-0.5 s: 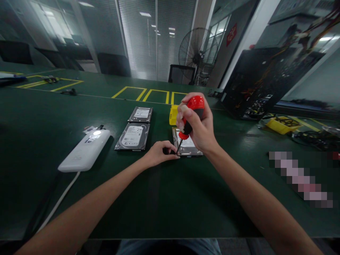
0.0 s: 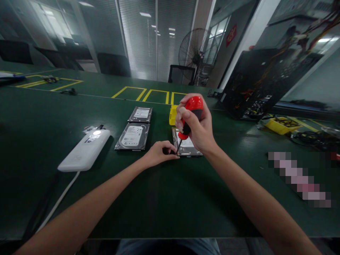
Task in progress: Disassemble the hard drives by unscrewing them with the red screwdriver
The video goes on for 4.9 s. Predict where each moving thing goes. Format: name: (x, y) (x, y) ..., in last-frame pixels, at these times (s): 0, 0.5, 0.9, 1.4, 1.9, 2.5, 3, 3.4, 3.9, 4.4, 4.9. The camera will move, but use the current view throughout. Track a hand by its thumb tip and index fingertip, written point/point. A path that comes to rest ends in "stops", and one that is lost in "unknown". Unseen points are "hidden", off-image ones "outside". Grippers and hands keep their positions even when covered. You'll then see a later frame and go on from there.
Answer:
right hand: (180, 110)/(181, 105) (183, 108)/(180, 104) (186, 108)/(183, 103) (186, 106)/(182, 103) (186, 107)/(182, 103) (189, 104)/(178, 98) (178, 111)/(184, 101) (185, 103)/(177, 103) (189, 100)/(178, 100) (182, 107)/(182, 104) (192, 99)/(177, 105)

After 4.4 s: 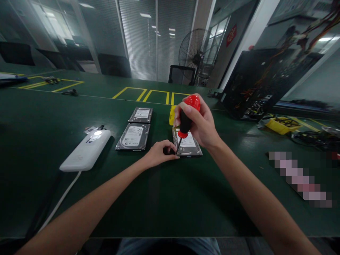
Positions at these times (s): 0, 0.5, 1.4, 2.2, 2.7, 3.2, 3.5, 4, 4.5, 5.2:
red and black screwdriver: (185, 126) (185, 126) (185, 127) (191, 125) (199, 125) (221, 129) (217, 130) (212, 129) (209, 130) (222, 129)
left hand: (177, 158)/(174, 153) (177, 158)/(175, 154) (177, 158)/(175, 155) (177, 158)/(175, 154) (177, 159)/(175, 154) (177, 158)/(176, 155) (177, 157)/(176, 155) (177, 157)/(176, 155) (177, 157)/(176, 155) (189, 122)/(191, 121)
right hand: (182, 108)/(182, 104) (191, 100)/(177, 105) (186, 102)/(177, 108) (188, 102)/(186, 104) (195, 113)/(198, 115) (232, 126)/(229, 125) (225, 130)/(224, 128) (216, 134)/(218, 128) (212, 136)/(213, 129) (230, 130)/(230, 125)

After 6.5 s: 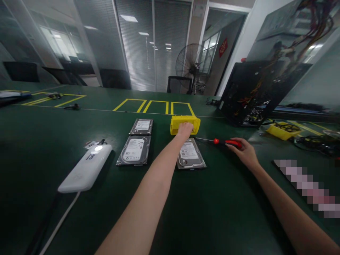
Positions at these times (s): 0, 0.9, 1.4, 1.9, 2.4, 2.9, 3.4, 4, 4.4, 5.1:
small metal screw: hidden hidden (208, 145) (203, 148) (205, 160) (205, 165) stops
right hand: (227, 146)/(230, 140) (221, 147)/(222, 139) (210, 150)/(207, 143) (206, 153)/(202, 149) (206, 161)/(201, 160) (208, 167)/(201, 165) (209, 169)/(201, 167) stops

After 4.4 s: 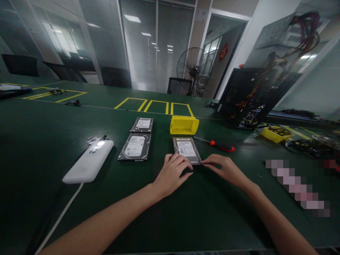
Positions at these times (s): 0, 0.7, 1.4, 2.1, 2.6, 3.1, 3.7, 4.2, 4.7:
red and black screwdriver: (218, 145) (218, 145) (219, 146) (244, 137) (232, 138) (229, 142) (227, 143) (226, 142) (223, 140)
left hand: (189, 174)/(191, 170) (186, 171)/(191, 170) (203, 167)/(202, 160) stops
right hand: (205, 167)/(199, 164) (204, 167)/(198, 163) (217, 149)/(223, 142) (259, 115)/(255, 116) (240, 127)/(247, 121) (234, 129)/(241, 122) (231, 130)/(238, 122) (229, 131)/(236, 122) (229, 129)/(227, 121)

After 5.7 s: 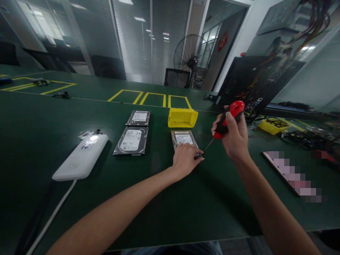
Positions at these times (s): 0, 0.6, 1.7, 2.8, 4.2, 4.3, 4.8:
right hand: (225, 115)/(224, 112) (233, 111)/(217, 109) (223, 115)/(223, 115) (239, 111)/(222, 102) (229, 114)/(229, 111) (230, 114)/(229, 108) (238, 111)/(231, 104)

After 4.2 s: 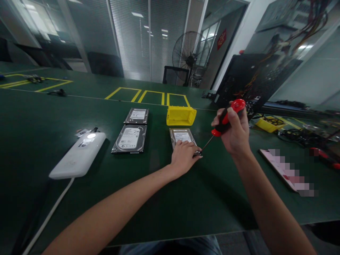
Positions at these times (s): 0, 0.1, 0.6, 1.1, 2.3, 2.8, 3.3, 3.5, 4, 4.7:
right hand: (228, 111)/(228, 108) (229, 111)/(227, 105) (237, 108)/(230, 101) (237, 108)/(234, 97) (236, 107)/(236, 101) (235, 100)/(224, 96) (227, 108)/(228, 101) (238, 104)/(231, 98) (231, 107)/(235, 100) (233, 107)/(231, 104)

